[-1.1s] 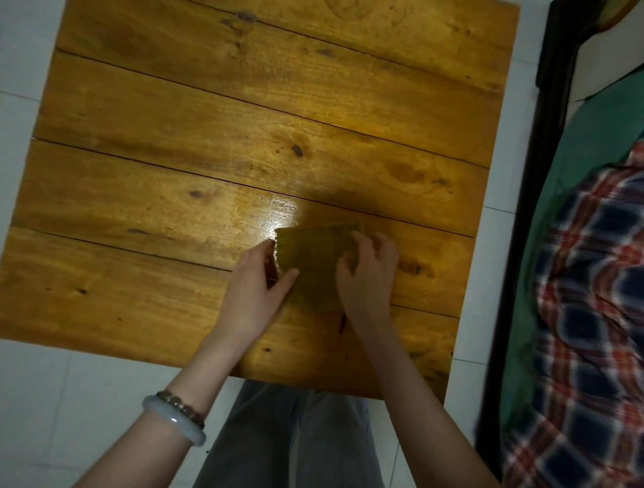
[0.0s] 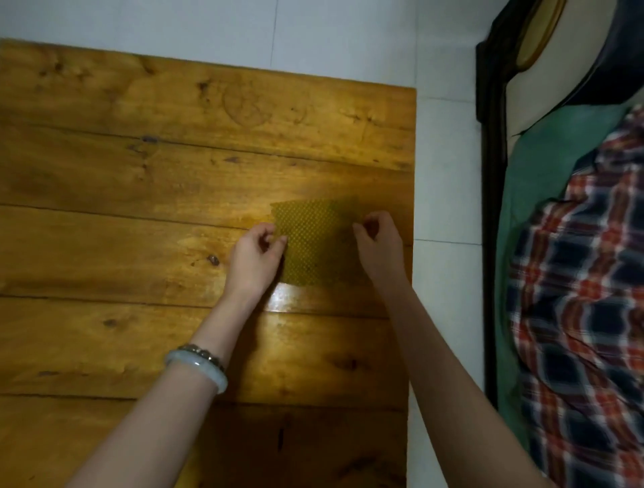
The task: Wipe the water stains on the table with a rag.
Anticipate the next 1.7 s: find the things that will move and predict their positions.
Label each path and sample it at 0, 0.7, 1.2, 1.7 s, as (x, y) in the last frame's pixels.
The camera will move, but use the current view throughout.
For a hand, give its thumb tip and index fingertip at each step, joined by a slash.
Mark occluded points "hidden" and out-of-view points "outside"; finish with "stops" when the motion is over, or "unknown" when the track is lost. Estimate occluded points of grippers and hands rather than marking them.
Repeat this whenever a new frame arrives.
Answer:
yellow-green mesh rag: (319, 242) (368, 123) stops
left hand: (283, 238)/(280, 234) (335, 106)/(335, 90) (351, 134)/(336, 104) (312, 179)/(298, 148)
right hand: (356, 222)/(359, 217) (403, 119)/(407, 119) (381, 133)/(395, 108) (362, 180)/(365, 159)

